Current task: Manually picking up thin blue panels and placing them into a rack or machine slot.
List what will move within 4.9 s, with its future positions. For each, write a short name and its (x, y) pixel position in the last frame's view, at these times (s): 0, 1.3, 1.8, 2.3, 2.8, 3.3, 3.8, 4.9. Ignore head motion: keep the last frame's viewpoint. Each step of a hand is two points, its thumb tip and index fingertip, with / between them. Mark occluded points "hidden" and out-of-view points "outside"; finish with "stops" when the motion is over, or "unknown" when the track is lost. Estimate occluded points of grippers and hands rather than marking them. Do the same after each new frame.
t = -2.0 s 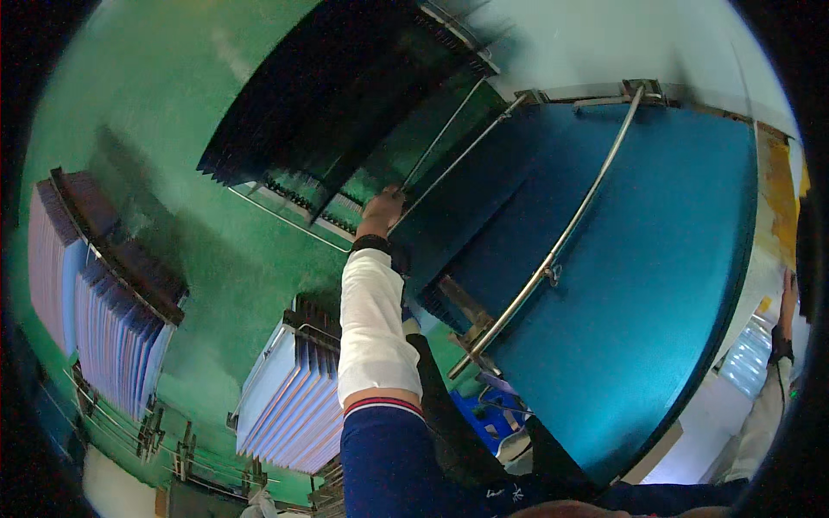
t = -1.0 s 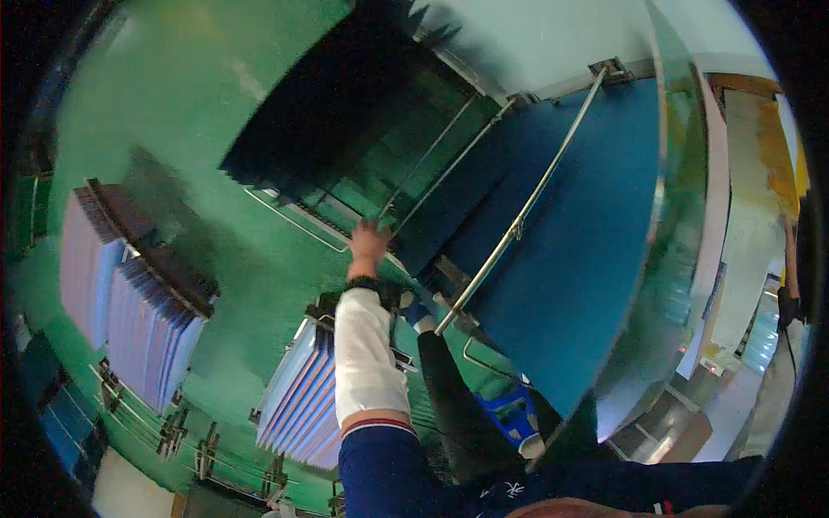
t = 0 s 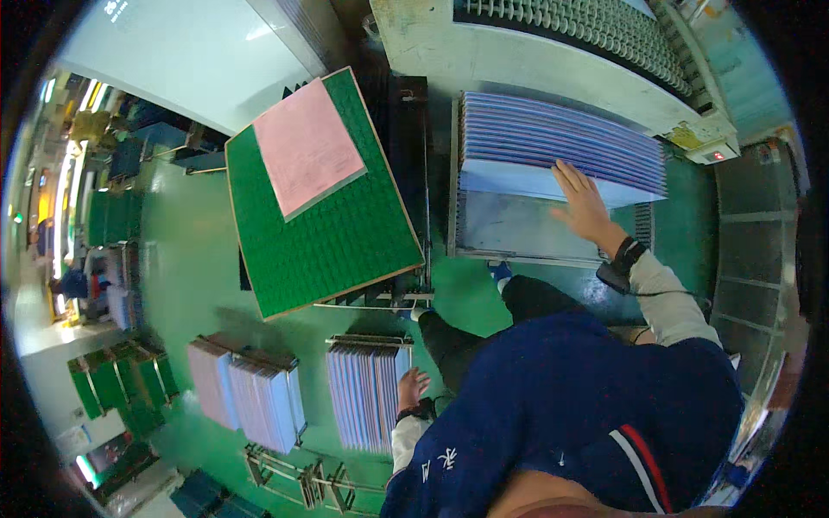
thin light blue panel: (544, 185) (563, 171) (614, 37) (601, 22) outside outside outside outside
thin light blue panel: hidden hidden hidden (544, 181) (544, 181) (544, 181) (544, 181) (553, 165)
left hand: (413, 370)/(419, 369) (421, 360)/(423, 358) (427, 345)/(429, 343) (428, 358)/(429, 357) (436, 355)/(434, 355) (441, 362)/(437, 360) (434, 355)/(435, 355) (431, 375)/(432, 373)
right hand: (557, 207)/(556, 169) (592, 144)/(595, 137) (697, 89)/(702, 79) (636, 66)/(636, 69) (626, 41)/(619, 44) (601, 29)/(606, 17) (581, 155)/(579, 132) (599, 136)/(599, 129)

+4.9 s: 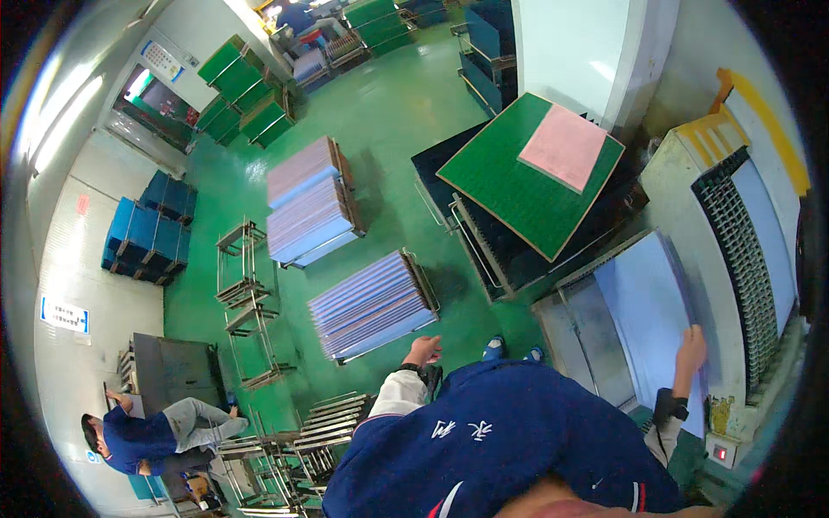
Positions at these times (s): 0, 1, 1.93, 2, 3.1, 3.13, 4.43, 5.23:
thin light blue panel: (654, 317) (750, 293) (782, 271) stops
thin light blue panel: hidden (651, 333) (651, 333) (651, 333) (647, 334) (646, 333) (744, 303) (752, 292)
left hand: (440, 336)/(439, 339) (473, 321)/(471, 327) (486, 342)/(481, 333) (484, 336)/(480, 335) (462, 334)/(461, 337) (461, 333)/(459, 336) (481, 315)/(478, 319) (480, 321)/(476, 325)
right hand: (690, 333)/(694, 332) (732, 357)/(731, 359) (724, 316)/(716, 313) (709, 317)/(701, 318) (648, 337)/(653, 335) (648, 335)/(652, 335) (727, 374)/(727, 374) (724, 338)/(718, 335)

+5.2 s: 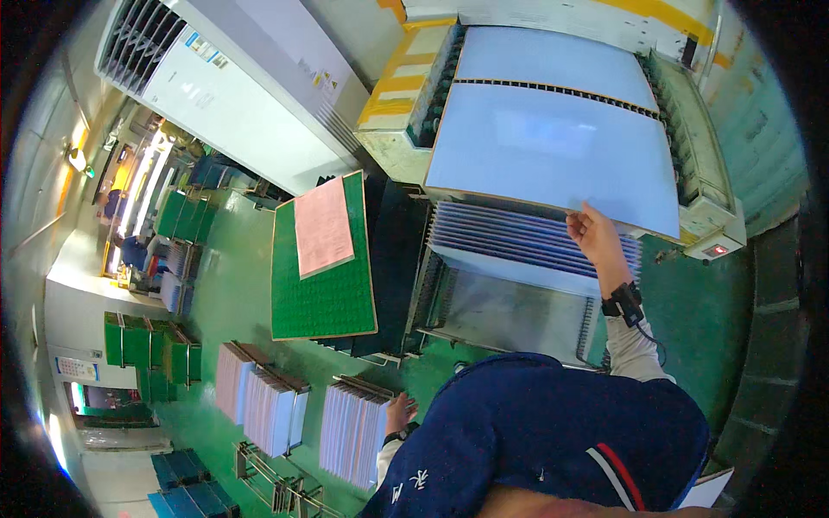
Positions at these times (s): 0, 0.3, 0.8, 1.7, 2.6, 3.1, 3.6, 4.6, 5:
thin light blue panel: (557, 149) (555, 139) (549, 134) (482, 111) stops
thin light blue panel: (521, 271) (521, 271) (521, 271) (521, 271) (510, 267) (560, 186) (554, 188) (548, 178) (544, 172)
left hand: (402, 393)/(405, 395) (404, 398)/(408, 400) (404, 403)/(409, 405) (408, 403)/(412, 403) (397, 418)/(403, 417) (399, 399)/(403, 398) (399, 384)/(403, 386) (405, 387)/(409, 388) (409, 392)/(411, 392)
right hand: (586, 204)/(579, 209) (587, 197)/(580, 203) (587, 187)/(582, 193) (520, 291)/(516, 266) (534, 253)/(539, 247) (645, 206)/(646, 196) (620, 254)/(617, 247) (596, 223)/(585, 225) (598, 211)/(587, 210)

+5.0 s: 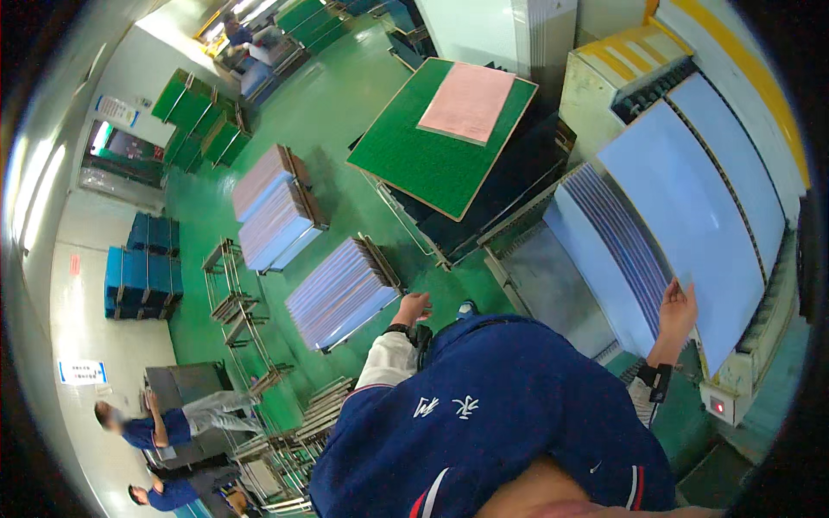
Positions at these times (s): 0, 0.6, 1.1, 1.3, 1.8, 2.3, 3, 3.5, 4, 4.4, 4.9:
thin light blue panel: (686, 220) (697, 213) (700, 199) (709, 203) (720, 196) (716, 189) (755, 163) stops
thin light blue panel: (598, 275) (598, 275) (598, 275) (598, 275) (598, 275) (598, 275) (598, 275) (587, 266) (592, 263) (641, 234) (695, 232)
left hand: (427, 294)/(427, 296) (427, 297)/(426, 299) (424, 300)/(424, 303) (423, 299)/(423, 302) (417, 301)/(417, 304) (420, 303)/(419, 306) (419, 305)/(420, 306) (412, 305)/(412, 307) (403, 305)/(405, 307) (410, 299)/(411, 304) (422, 283)/(423, 287)
right hand: (692, 287)/(684, 278) (700, 277)/(693, 269) (703, 266)/(697, 258) (704, 268)/(698, 261) (707, 250)/(693, 249) (723, 249)/(727, 246) (608, 283)/(620, 266) (610, 282)/(619, 267) (618, 276)/(623, 275) (685, 275)/(694, 272) (699, 320)/(701, 314)

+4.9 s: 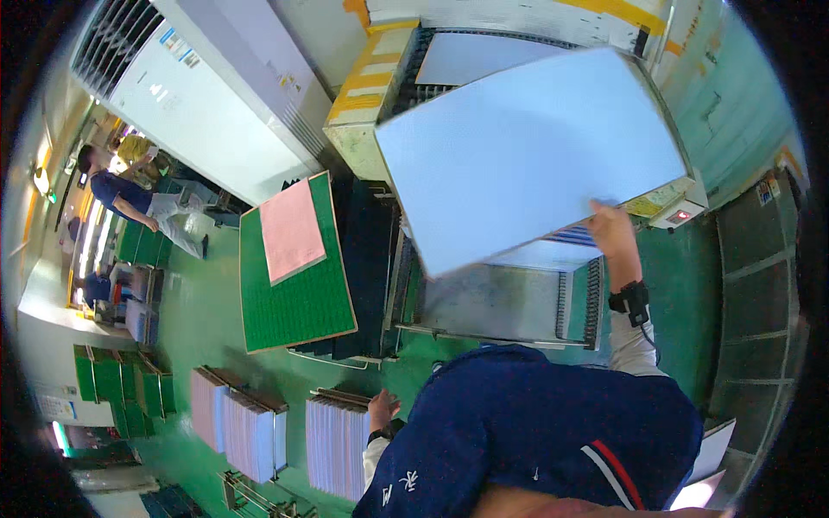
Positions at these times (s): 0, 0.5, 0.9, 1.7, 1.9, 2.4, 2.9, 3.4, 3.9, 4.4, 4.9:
thin light blue panel: (525, 155) (530, 151) (533, 141) (520, 124) (521, 120) (523, 63) stops
thin light blue panel: hidden hidden hidden hidden hidden (505, 206) (497, 208) (499, 179) (583, 99) (524, 191) (529, 176)
left hand: (383, 389)/(388, 391) (384, 389)/(389, 392) (390, 393)/(390, 393) (389, 399)/(392, 402) (391, 400)/(393, 402) (394, 409)/(398, 411) (402, 411)/(406, 412) (400, 411)/(406, 412) (391, 372)/(396, 376) (381, 371)/(384, 373) (383, 374)/(384, 377)
right hand: (593, 204)/(590, 198) (565, 201)/(560, 202) (563, 191)/(557, 192) (549, 167)/(542, 172) (541, 165)/(527, 171) (503, 208)/(516, 207) (511, 207)/(517, 207) (543, 162)/(544, 147) (685, 166)/(681, 159) (570, 248)/(567, 238) (549, 228)/(540, 230)

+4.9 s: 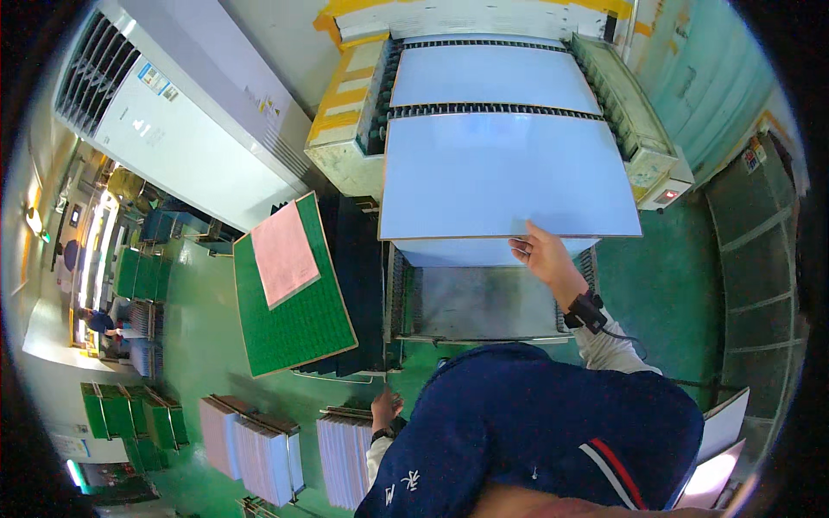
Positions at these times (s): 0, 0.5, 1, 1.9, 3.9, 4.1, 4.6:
thin light blue panel: (505, 175) (505, 156) (502, 146) (494, 129) (480, 94) stops
thin light blue panel: hidden hidden hidden hidden (471, 205) (478, 185) (522, 108)
left hand: (387, 388)/(389, 390) (395, 399)/(395, 402) (394, 404)/(397, 407) (397, 411)/(399, 412) (404, 419)/(407, 419) (400, 417)/(404, 418) (393, 398)/(397, 398)
right hand: (531, 223)/(522, 227) (520, 201)/(511, 210) (515, 188)/(506, 194) (511, 167)/(502, 175) (492, 197)/(497, 197) (503, 162)/(500, 159) (637, 102)/(628, 91)

